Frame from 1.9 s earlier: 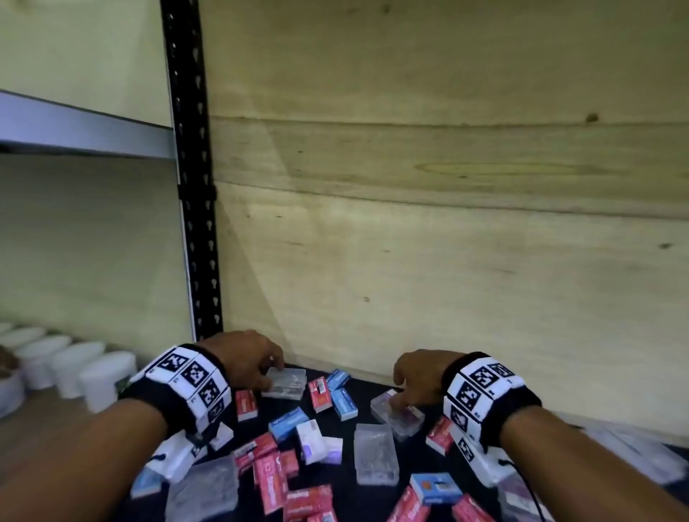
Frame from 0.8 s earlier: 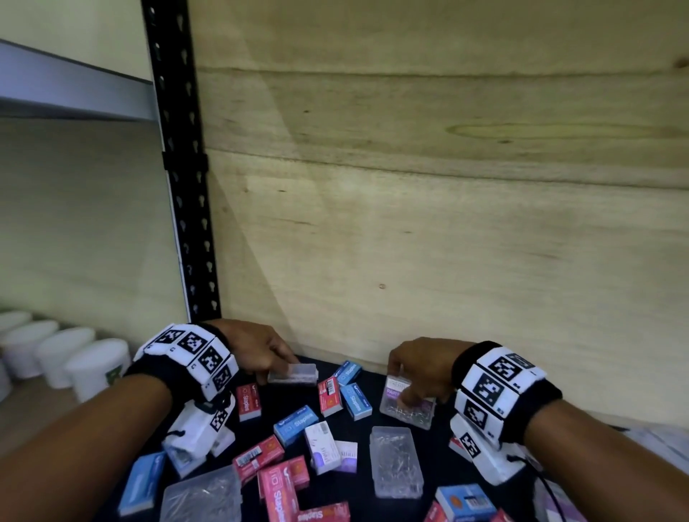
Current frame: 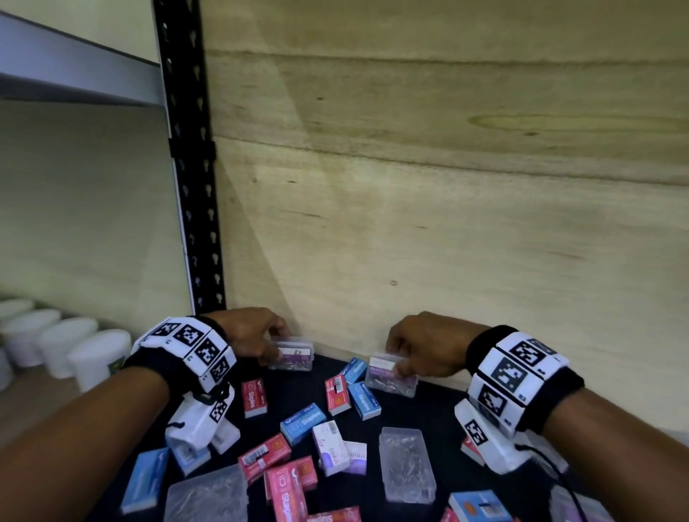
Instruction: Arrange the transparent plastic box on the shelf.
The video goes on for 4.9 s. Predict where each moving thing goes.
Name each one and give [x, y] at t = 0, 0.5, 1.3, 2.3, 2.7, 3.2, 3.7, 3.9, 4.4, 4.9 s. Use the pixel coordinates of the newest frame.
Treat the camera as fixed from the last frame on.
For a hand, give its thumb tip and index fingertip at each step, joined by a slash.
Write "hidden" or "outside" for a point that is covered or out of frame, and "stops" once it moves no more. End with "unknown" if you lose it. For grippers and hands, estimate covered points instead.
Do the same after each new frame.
clear plastic clip box with purple label: [291, 355] [261, 344] stops
clear plastic clip box with purple label: [391, 376] [317, 350] [310, 353] [309, 347] stops
clear plastic clip box with purple label: [407, 465] [407, 465] [407, 465] [407, 465] [407, 465] [407, 465] [407, 465] [404, 465] [408, 469] [425, 444]
small red staple box: [254, 397] [254, 397] [254, 397] [288, 381] [389, 388] [419, 397] stops
small red staple box: [337, 394] [337, 394] [337, 394] [362, 380] [444, 387] [461, 398] [462, 405] stops
left hand: [282, 353]/[290, 341] [248, 339]/[263, 330] [239, 338]/[257, 310] [292, 406]/[286, 374] [393, 409]/[386, 377] [423, 420]/[414, 394] [416, 432]/[396, 402] [427, 448]/[395, 414] [442, 495]/[411, 410] [421, 433]/[426, 428]
right hand: [393, 371]/[390, 353] [320, 345]/[324, 331] [315, 347]/[320, 335] [369, 404]/[374, 366] [444, 409]/[452, 385] [455, 420]/[466, 396] [456, 413]/[468, 388] [480, 408]/[495, 389] [522, 444]/[543, 425] [524, 449]/[546, 428]

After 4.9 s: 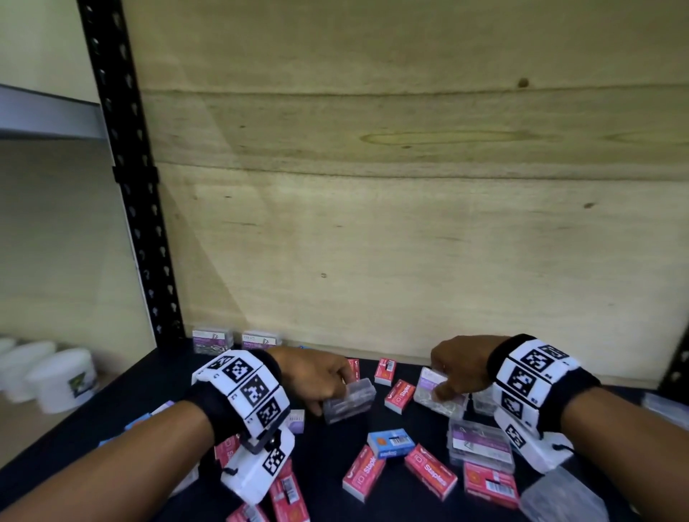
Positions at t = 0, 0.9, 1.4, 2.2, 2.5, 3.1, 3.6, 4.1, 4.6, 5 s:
clear plastic clip box with purple label: [349, 400] [297, 352] [217, 348] [197, 357] stops
clear plastic clip box with purple label: [440, 393] [384, 365] [280, 357] [247, 360] stops
small white and purple box: [174, 416] [174, 416] [174, 416] [174, 416] [174, 416] [173, 419] [184, 413] [210, 385] [328, 391] [337, 404]
small blue staple box: [251, 401] [251, 401] [251, 401] [251, 401] [251, 401] [251, 401] [249, 401] [275, 369] [368, 373] [374, 380]
left hand: [344, 391]/[352, 388] [298, 356]/[313, 328] [218, 358]/[228, 330] [189, 362]/[191, 341] [186, 362]/[189, 342] [196, 412]/[141, 418] [198, 419]/[152, 415] [223, 394]/[187, 379] [340, 397]/[296, 377] [353, 407]/[311, 387]
right hand: [431, 395]/[451, 379] [382, 366]/[376, 345] [278, 357]/[277, 337] [247, 355]/[252, 341] [244, 352]/[241, 339] [255, 388]/[244, 381] [265, 392]/[249, 385] [287, 366]/[279, 354] [380, 377]/[377, 361] [388, 386]/[382, 371]

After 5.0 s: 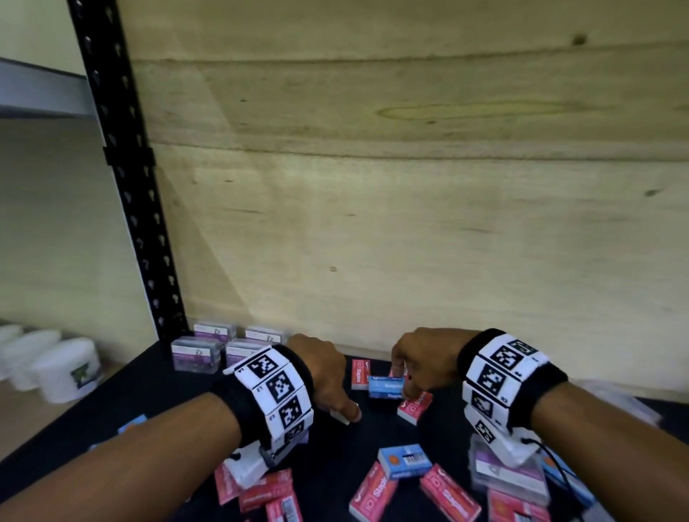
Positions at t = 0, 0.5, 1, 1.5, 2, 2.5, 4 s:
clear plastic clip box with purple label: [508, 473] [508, 473] [512, 470] [496, 460] [474, 416] [465, 401] [233, 365]
clear plastic clip box with purple label: hidden [516, 408] [516, 408] [516, 408] [518, 390] [517, 388] [321, 354]
left hand: [363, 416]/[317, 393] [382, 401]/[334, 382] [511, 477]/[488, 436] [497, 478]/[486, 430] [470, 423]/[469, 399] [461, 406]/[471, 375] [237, 366]/[262, 342]
right hand: [401, 394]/[395, 375] [439, 383]/[438, 363] [562, 416]/[556, 393] [554, 450]/[532, 394] [532, 396]/[530, 387] [533, 395]/[538, 392] [314, 354]/[311, 335]

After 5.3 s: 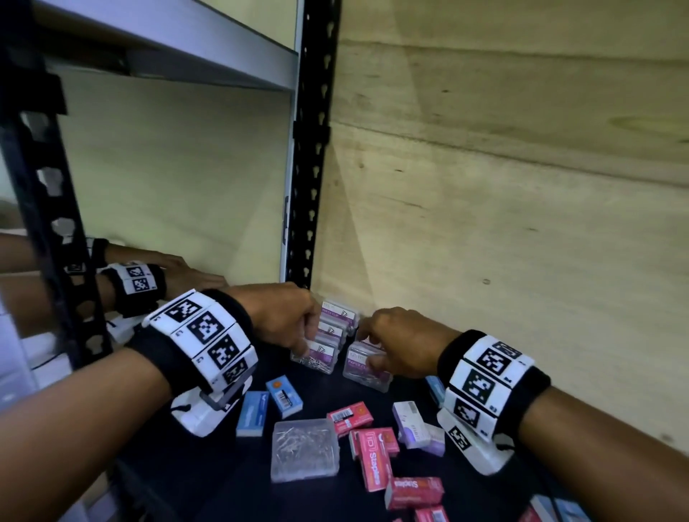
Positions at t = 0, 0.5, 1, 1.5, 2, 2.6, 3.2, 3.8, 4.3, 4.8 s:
small blue staple box: [284, 396] [289, 397] [257, 371] [206, 376] [264, 371] [534, 416] [679, 470] outside stops
small blue staple box: [253, 413] [253, 413] [253, 413] [251, 413] [325, 377] [613, 423] outside outside stops
left hand: [310, 352]/[312, 337] [300, 405]/[274, 379] [262, 387]/[238, 362] [208, 394]/[195, 365] [268, 390]/[253, 358] [518, 430]/[486, 392] [647, 479]/[600, 435] outside outside outside
right hand: [365, 361]/[355, 336] [366, 407]/[360, 386] [320, 409]/[320, 388] [254, 442]/[272, 401] [327, 404]/[335, 370] [621, 449]/[612, 407] outside outside outside outside

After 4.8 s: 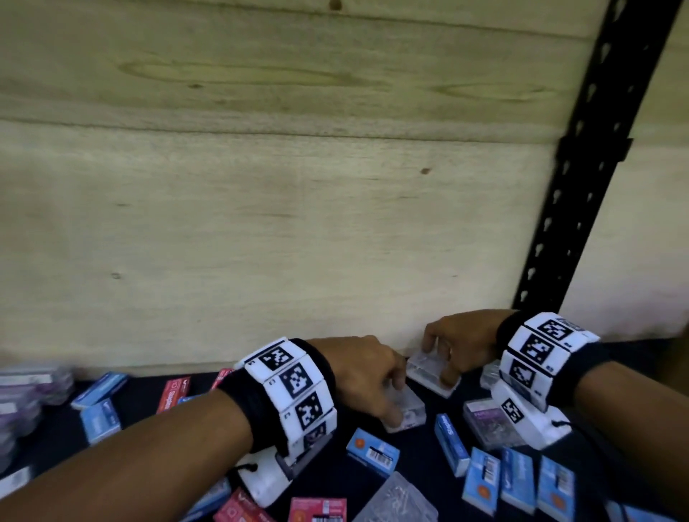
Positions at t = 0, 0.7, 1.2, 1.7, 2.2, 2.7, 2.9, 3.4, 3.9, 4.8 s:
clear plastic clip box with purple label: [403, 407] [382, 385] [378, 383] [261, 366] outside outside outside outside outside outside
clear plastic clip box with purple label: [433, 371] [442, 367] [441, 366] [350, 351] [87, 397] outside outside outside outside outside
left hand: [404, 422]/[401, 386] [386, 362]/[411, 350] [377, 385]/[383, 352] [258, 362]/[283, 327] outside outside outside outside outside outside
right hand: [439, 385]/[424, 348] [463, 356]/[438, 350] [451, 369]/[446, 359] [356, 349]/[348, 337] [67, 402]/[72, 378] outside outside outside outside outside

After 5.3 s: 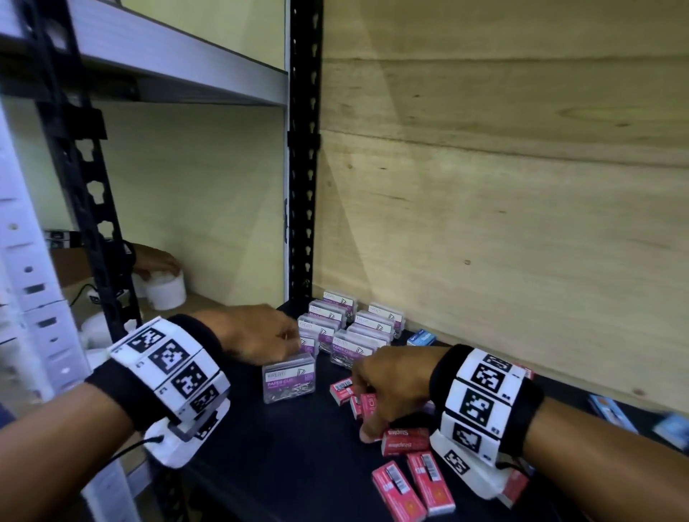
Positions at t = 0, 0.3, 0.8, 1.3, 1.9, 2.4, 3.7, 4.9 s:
small red staple box: [370, 410] [382, 399] [477, 368] [517, 362] [532, 368] [538, 374] hidden hidden
small red staple box: [342, 390] [345, 389] [355, 383] [420, 367] [479, 352] [484, 355] [484, 355] hidden
small red staple box: [356, 407] [356, 407] [356, 407] [356, 407] [356, 407] [356, 407] [461, 368] hidden
small red staple box: [406, 441] [406, 441] [406, 441] [406, 441] [406, 441] [406, 441] [532, 372] [599, 402]
left hand: [310, 345]/[302, 346] [350, 375]/[335, 364] [359, 395]/[339, 374] [420, 378]/[394, 360] [475, 355]/[458, 339] [455, 355]/[442, 343] [454, 380]/[436, 360] [602, 456]/[566, 425]
right hand: [363, 437]/[363, 394] [380, 423]/[366, 384] [483, 389]/[460, 354] [521, 372]/[506, 341] [535, 373]/[523, 361] [517, 358]/[510, 350] [544, 374]/[550, 374] outside

